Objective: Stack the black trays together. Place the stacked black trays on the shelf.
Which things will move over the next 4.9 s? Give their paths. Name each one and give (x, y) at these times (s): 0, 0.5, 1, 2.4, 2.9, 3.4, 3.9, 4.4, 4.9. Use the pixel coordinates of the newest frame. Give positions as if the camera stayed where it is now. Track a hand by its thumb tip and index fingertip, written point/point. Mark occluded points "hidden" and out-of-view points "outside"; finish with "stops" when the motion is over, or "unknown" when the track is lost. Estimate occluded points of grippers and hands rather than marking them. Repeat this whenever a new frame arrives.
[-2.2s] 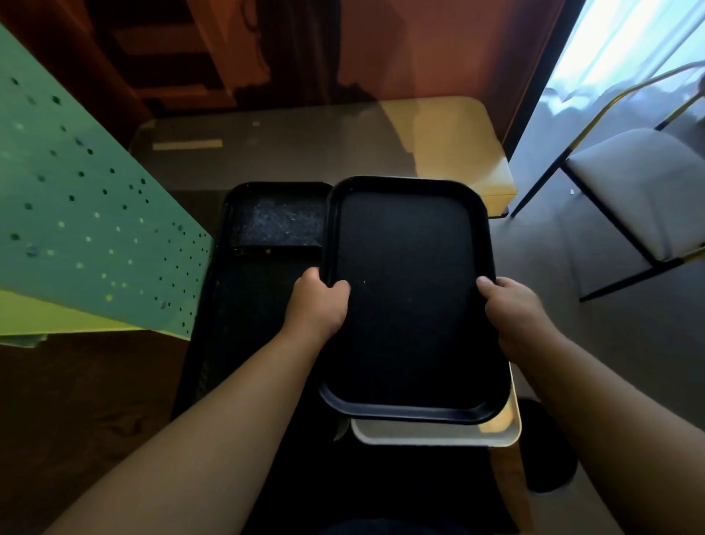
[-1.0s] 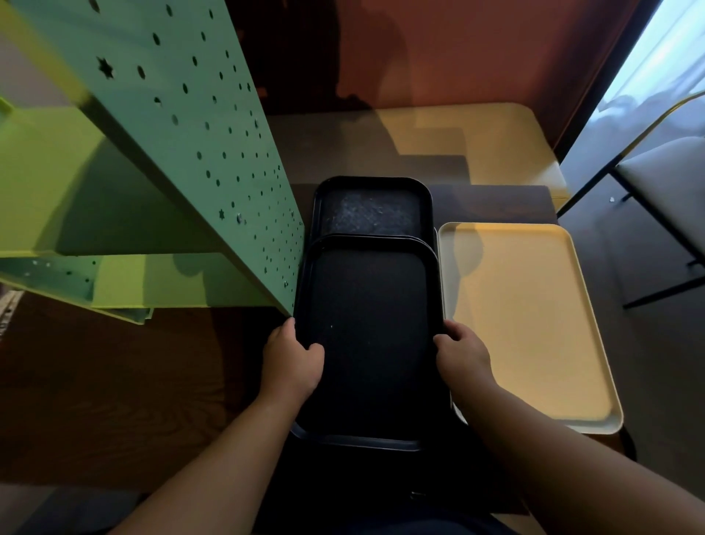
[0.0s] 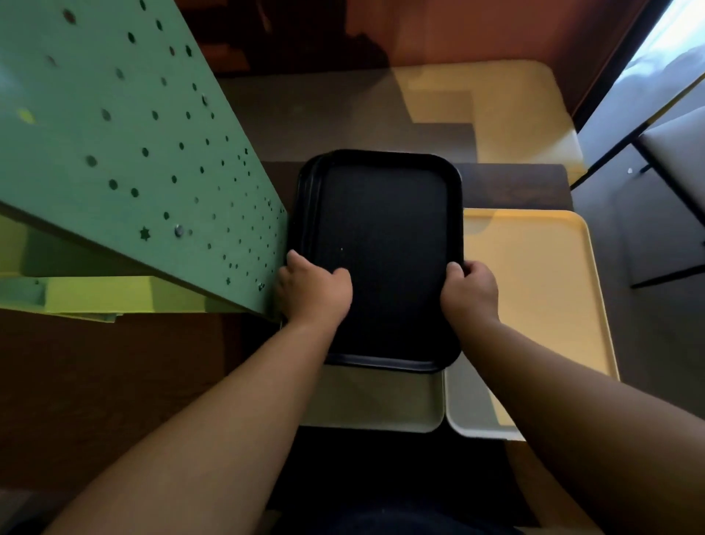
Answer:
black tray: (386, 260) (367, 251) (375, 259) (489, 373) hidden hidden hidden hidden outside
left hand: (337, 270)/(287, 252) (329, 280)/(279, 257) (325, 283)/(292, 269) (334, 370)/(315, 375) unknown
right hand: (456, 263)/(451, 265) (425, 248)/(422, 252) (436, 234)/(444, 251) (598, 310)/(558, 320) (604, 318)/(659, 468) unknown

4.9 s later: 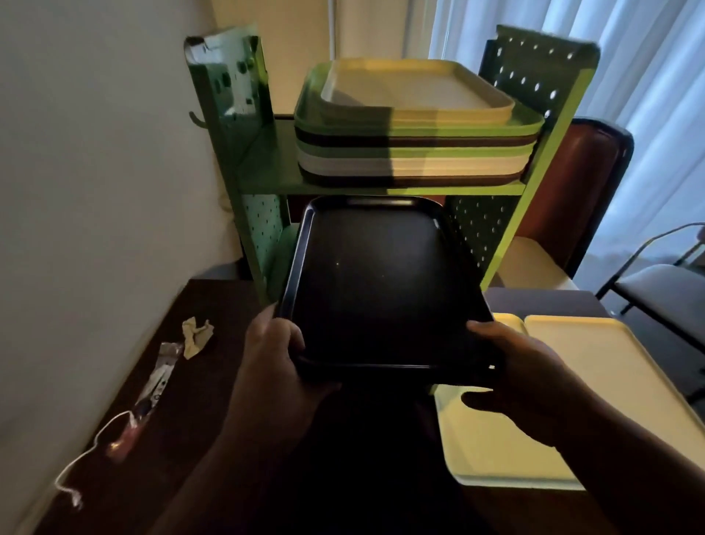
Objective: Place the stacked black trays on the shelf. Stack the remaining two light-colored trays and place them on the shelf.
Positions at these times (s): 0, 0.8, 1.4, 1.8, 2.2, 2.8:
black tray: (386, 287) (380, 255) (384, 229) stops
cream tray: (611, 381) (611, 381) (611, 381) (613, 399) (641, 375) (521, 381)
left hand: (340, 389)/(305, 355) (385, 334)/(366, 275) (566, 401)/(562, 396) (610, 448)/(578, 434) (602, 424)/(565, 414) (478, 431)/(475, 421)
right hand: (464, 325)/(445, 338) (464, 283)/(445, 334) (639, 379)/(643, 380) (697, 444)/outside outside (604, 408)/(605, 429)

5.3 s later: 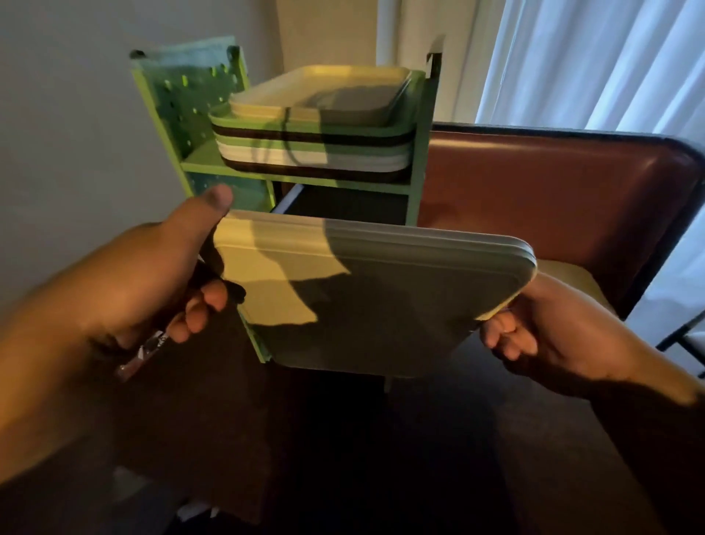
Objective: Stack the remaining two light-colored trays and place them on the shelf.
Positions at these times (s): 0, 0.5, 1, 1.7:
cream tray: (369, 287) (306, 266) (280, 332) (309, 354)
pale green-gray tray: (369, 303) (320, 292) hidden hidden
right hand: (487, 271)/(488, 319) (404, 273)/(362, 286) (364, 367)/(339, 367) (355, 395)/(364, 366)

